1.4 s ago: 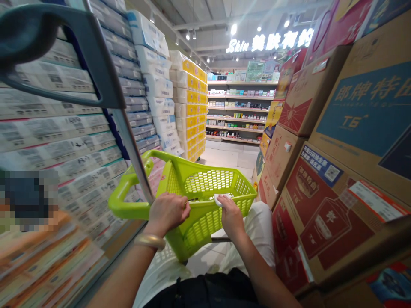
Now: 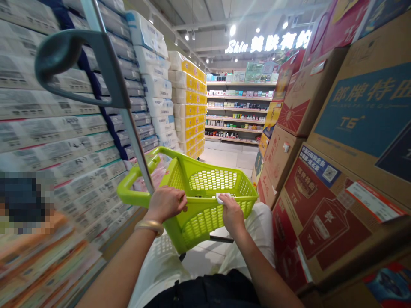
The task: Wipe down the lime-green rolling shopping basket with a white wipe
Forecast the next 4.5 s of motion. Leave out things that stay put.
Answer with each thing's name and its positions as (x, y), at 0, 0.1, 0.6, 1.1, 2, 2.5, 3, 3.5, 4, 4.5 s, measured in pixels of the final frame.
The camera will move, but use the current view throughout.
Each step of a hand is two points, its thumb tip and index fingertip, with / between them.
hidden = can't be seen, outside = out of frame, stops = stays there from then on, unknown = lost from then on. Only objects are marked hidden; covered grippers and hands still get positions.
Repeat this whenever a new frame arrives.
white wipe: (222, 198) (221, 198) (219, 200) (232, 201) (227, 203) (221, 203) (228, 203) (232, 203) stops
left hand: (186, 196)/(179, 203) (186, 195)/(179, 203) (182, 193)/(179, 201) (204, 214)/(208, 201) (196, 210)/(202, 201) (198, 211)/(203, 199) (199, 215)/(205, 200) (200, 214)/(205, 200) unknown
right hand: (224, 204)/(215, 197) (223, 204)/(214, 197) (222, 206)/(212, 198) (237, 207)/(228, 198) (231, 210)/(221, 203) (225, 210)/(215, 203) (233, 211)/(225, 202) (237, 211)/(229, 202) stops

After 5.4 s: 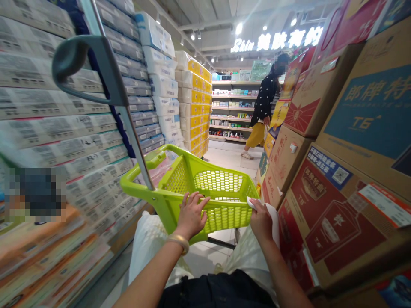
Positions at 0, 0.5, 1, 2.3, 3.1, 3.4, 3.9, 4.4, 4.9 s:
lime-green rolling shopping basket: (199, 190) (201, 188) (202, 187) (215, 189) (211, 186) (209, 186) (207, 186) (205, 186) (202, 185)
white wipe: (252, 203) (245, 204) (239, 208) (214, 230) (223, 220) (219, 223) (226, 219) (227, 218) (214, 224)
left hand: (204, 212)/(210, 199) (198, 206)/(205, 194) (194, 202)/(199, 187) (205, 227)/(212, 206) (206, 231)/(206, 212) (206, 230)/(207, 212) (207, 231)/(208, 214) stops
right hand: (255, 208)/(248, 200) (249, 209)/(241, 202) (244, 213)/(236, 206) (219, 236)/(207, 231) (225, 230)/(214, 220) (222, 232)/(210, 224) (230, 228)/(220, 218) (229, 229)/(219, 219) (221, 233)/(209, 225)

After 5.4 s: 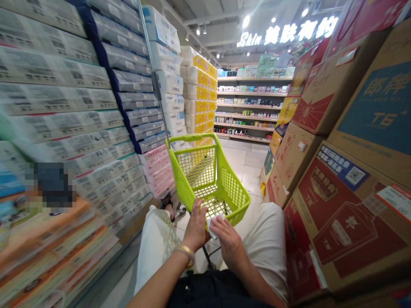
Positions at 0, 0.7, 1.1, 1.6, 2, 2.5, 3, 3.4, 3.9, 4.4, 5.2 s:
white wipe: (215, 225) (234, 213) (232, 214) (218, 220) (221, 217) (217, 222) (216, 223) (215, 222) (230, 215) (240, 212) (233, 215)
left hand: (209, 226)/(210, 211) (210, 227)/(210, 212) (209, 227)/(210, 212) (208, 226)/(209, 212) (209, 226)/(209, 212) (210, 227)/(209, 213) (209, 228)/(209, 214) (209, 228)/(209, 214) (213, 227)/(211, 217) (209, 229)/(210, 218) (194, 221)/(196, 199)
right hand: (222, 233)/(209, 226) (237, 222)/(227, 212) (234, 224)/(224, 214) (225, 229)/(212, 221) (227, 227)/(215, 218) (226, 229)/(214, 222) (223, 230)/(211, 222) (224, 228)/(212, 222) (234, 225)/(224, 215) (243, 222)/(232, 211) (237, 225)/(226, 215)

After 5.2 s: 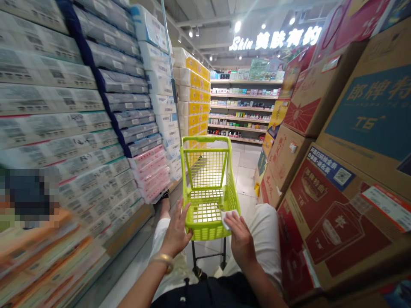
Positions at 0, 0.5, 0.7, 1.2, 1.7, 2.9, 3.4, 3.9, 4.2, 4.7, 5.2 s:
lime-green rolling shopping basket: (208, 187) (207, 185) (207, 185) (205, 188) (203, 191) (207, 190) (208, 189) (209, 189) (209, 192) (204, 192) (203, 193)
white wipe: (228, 219) (230, 217) (223, 222) (222, 221) (218, 221) (222, 229) (223, 227) (233, 222) (229, 226) (218, 223) (217, 220)
left hand: (188, 227)/(190, 204) (209, 232)/(212, 220) (208, 232)/(210, 225) (204, 231)/(203, 232) (195, 227)/(196, 237) (198, 235)/(199, 212) (198, 233)/(194, 216) (199, 234)/(194, 228) (197, 239)/(192, 235) (206, 241)/(204, 218) (217, 234)/(215, 232)
right hand: (232, 229)/(220, 220) (234, 227)/(223, 218) (227, 230)/(216, 222) (228, 228)/(216, 223) (223, 228)/(212, 227) (228, 239)/(216, 232) (230, 237)/(218, 228) (240, 233)/(227, 223) (235, 233)/(223, 228) (223, 230)/(211, 228) (222, 229)/(210, 226)

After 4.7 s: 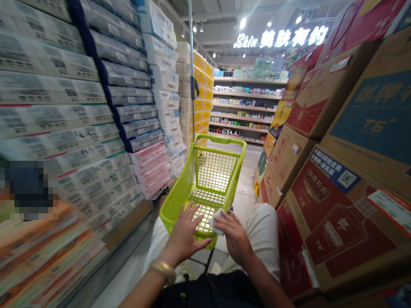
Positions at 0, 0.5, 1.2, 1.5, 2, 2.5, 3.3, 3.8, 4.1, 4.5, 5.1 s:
lime-green rolling shopping basket: (205, 190) (204, 191) (205, 194) (211, 195) (213, 194) (211, 194) (213, 193) stops
white wipe: (218, 222) (218, 219) (209, 228) (223, 207) (215, 215) (198, 227) (204, 220) (197, 225) (207, 217) (199, 223) (214, 211)
left hand: (206, 239)/(205, 216) (217, 233)/(215, 231) (208, 245)/(200, 250) (202, 243)/(200, 246) (200, 237)/(198, 236) (197, 237)/(195, 238) (197, 236)/(194, 239) stops
right hand: (223, 229)/(212, 227) (222, 227)/(211, 225) (216, 236)/(203, 236) (228, 215)/(216, 211) (219, 224)/(207, 218) (207, 233)/(193, 232) (210, 228)/(197, 225) (206, 229)/(193, 228) (211, 227)/(199, 222) (208, 230)/(195, 226) (218, 222)/(206, 215)

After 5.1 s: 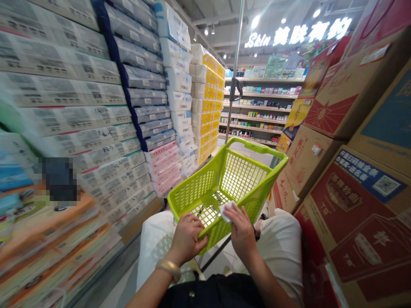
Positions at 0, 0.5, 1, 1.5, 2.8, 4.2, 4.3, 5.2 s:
lime-green rolling shopping basket: (227, 192) (226, 192) (225, 192) (224, 191) (219, 200) stops
white wipe: (227, 211) (220, 217) (206, 228) (216, 219) (224, 211) (239, 205) (229, 209) (225, 212)
left hand: (206, 236)/(205, 239) (207, 235)/(205, 238) (208, 235)/(206, 237) (205, 236)/(203, 240) (213, 225)/(207, 226) stops
right hand: (231, 223)/(219, 215) (225, 226)/(213, 221) (216, 233)/(204, 230) (223, 227)/(210, 224) (231, 222)/(218, 214) (242, 216)/(230, 207) (237, 220)/(224, 212) (233, 222)/(221, 214)

